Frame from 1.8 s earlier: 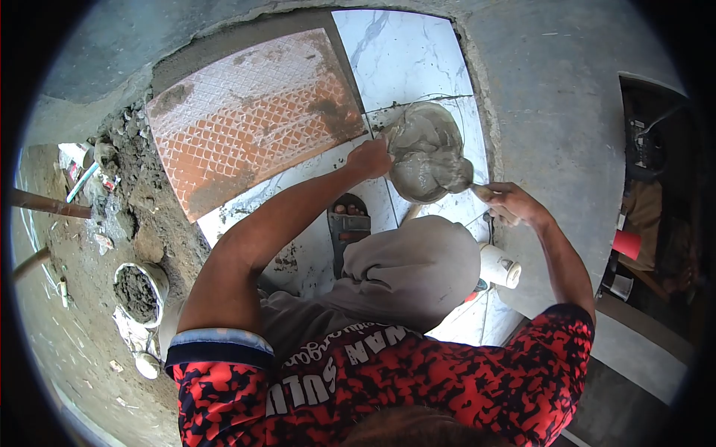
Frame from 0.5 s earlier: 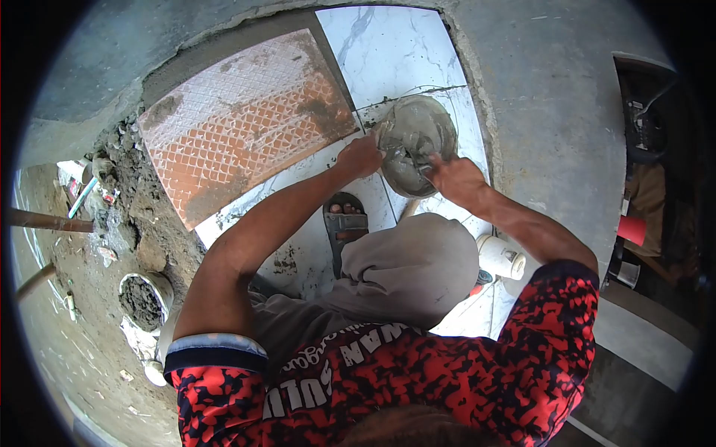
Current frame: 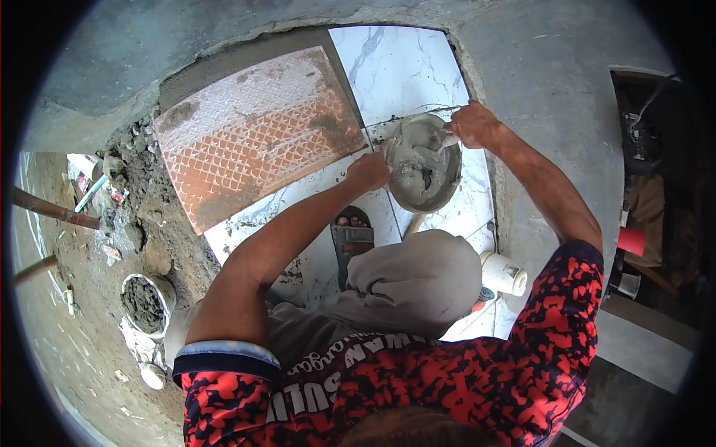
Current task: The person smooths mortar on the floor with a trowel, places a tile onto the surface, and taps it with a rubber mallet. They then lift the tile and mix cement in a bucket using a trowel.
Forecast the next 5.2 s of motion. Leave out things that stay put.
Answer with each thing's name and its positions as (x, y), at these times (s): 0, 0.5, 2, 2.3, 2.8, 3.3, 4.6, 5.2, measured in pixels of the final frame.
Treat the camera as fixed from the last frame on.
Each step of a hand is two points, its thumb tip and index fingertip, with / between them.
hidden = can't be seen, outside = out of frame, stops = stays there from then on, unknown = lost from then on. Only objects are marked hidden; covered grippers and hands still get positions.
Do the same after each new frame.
metal trowel with wooden handle: (437, 145) (457, 176) (433, 157) (453, 164) (441, 178) (445, 160) (450, 189) (446, 171)
left hand: (390, 169)/(379, 156) (390, 170)/(380, 159) (390, 171)/(377, 148) (391, 170)/(378, 148) (391, 169)/(379, 159) (391, 170)/(378, 147) (390, 169)/(379, 160) (397, 171)/(395, 166)
right hand: (466, 131)/(456, 131) (492, 180)/(475, 170) (456, 145)/(452, 141) (491, 159)/(486, 146) (455, 185)/(458, 177) (470, 163)/(470, 150) (489, 181)/(482, 168) (464, 158)/(466, 145)

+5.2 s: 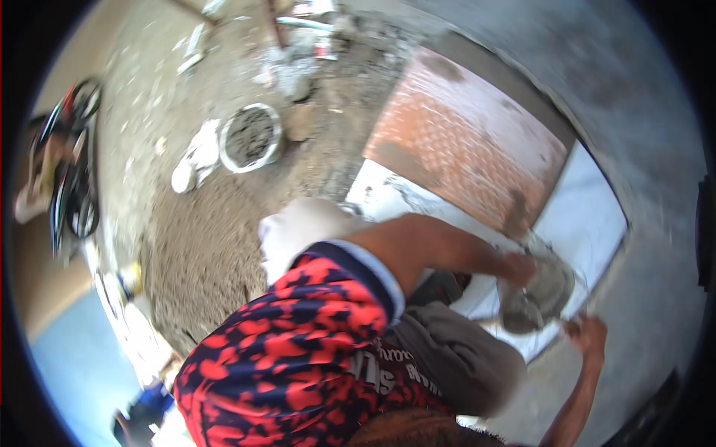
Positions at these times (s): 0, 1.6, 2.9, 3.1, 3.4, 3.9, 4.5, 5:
metal trowel with wooden handle: (548, 322) (562, 319) (538, 319) (538, 326) (563, 326) (543, 319) (521, 328) (494, 331)
left hand: (517, 281)/(519, 276) (515, 277)/(516, 271) (522, 281)/(524, 264) (523, 281)/(526, 263) (523, 280)/(526, 263) (524, 281)/(526, 264) (524, 281)/(524, 266) (523, 279)/(519, 269)
right hand: (566, 328)/(574, 321) (566, 344)/(569, 329) (537, 334)/(541, 331) (526, 356)/(535, 348) (557, 367)/(568, 356) (531, 338)/(541, 330) (496, 360)/(510, 357) (468, 349)/(480, 347)

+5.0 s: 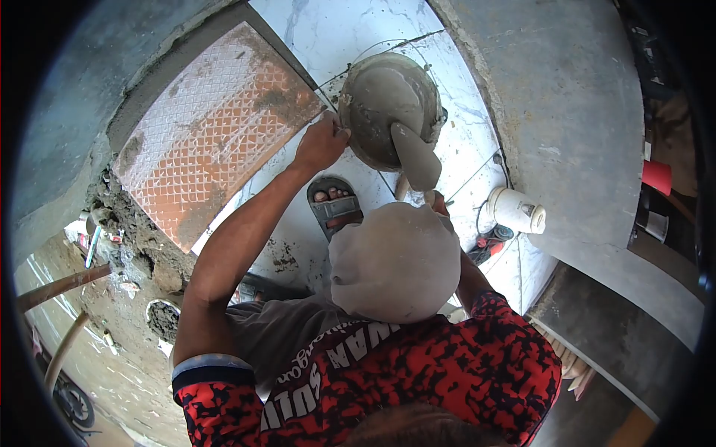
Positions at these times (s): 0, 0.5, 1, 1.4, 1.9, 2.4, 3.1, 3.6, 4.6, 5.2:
metal trowel with wooden handle: (421, 168) (472, 201) (448, 160) (442, 127) (425, 126) (425, 124) (430, 120) (400, 149) (417, 137) (424, 128)
left hand: (346, 131)/(335, 131) (343, 130)/(333, 127) (309, 118)/(299, 101) (260, 190)/(255, 171) (292, 262)/(289, 237) (304, 286)/(303, 259) (302, 275)/(301, 251) (302, 275)/(299, 251) (304, 265)/(299, 243) (299, 268)/(297, 247)
right hand: (426, 207)/(432, 191) (469, 244)/(477, 225) (487, 203)/(487, 177) (488, 168)/(487, 140) (454, 160)/(457, 138) (445, 146)/(450, 129) (451, 144)/(455, 130) (406, 163)/(412, 156) (434, 177)/(437, 152) (441, 159)/(442, 141)

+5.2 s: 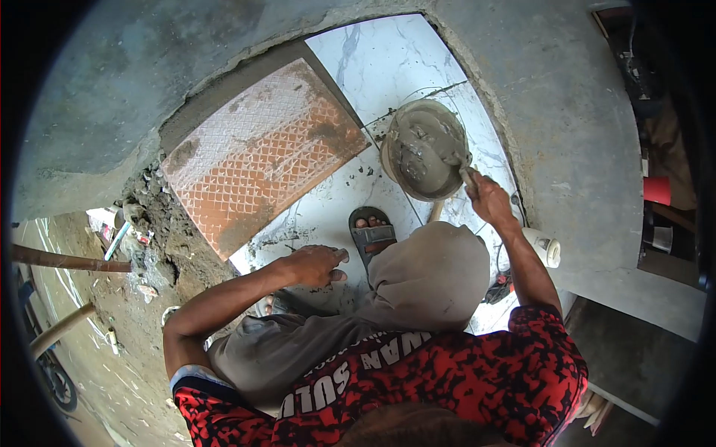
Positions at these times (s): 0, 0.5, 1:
metal trowel with wooden handle: (456, 162) (432, 188) (424, 182)
right hand: (471, 189)/(471, 173) (437, 199)/(437, 189) (444, 199)/(435, 191)

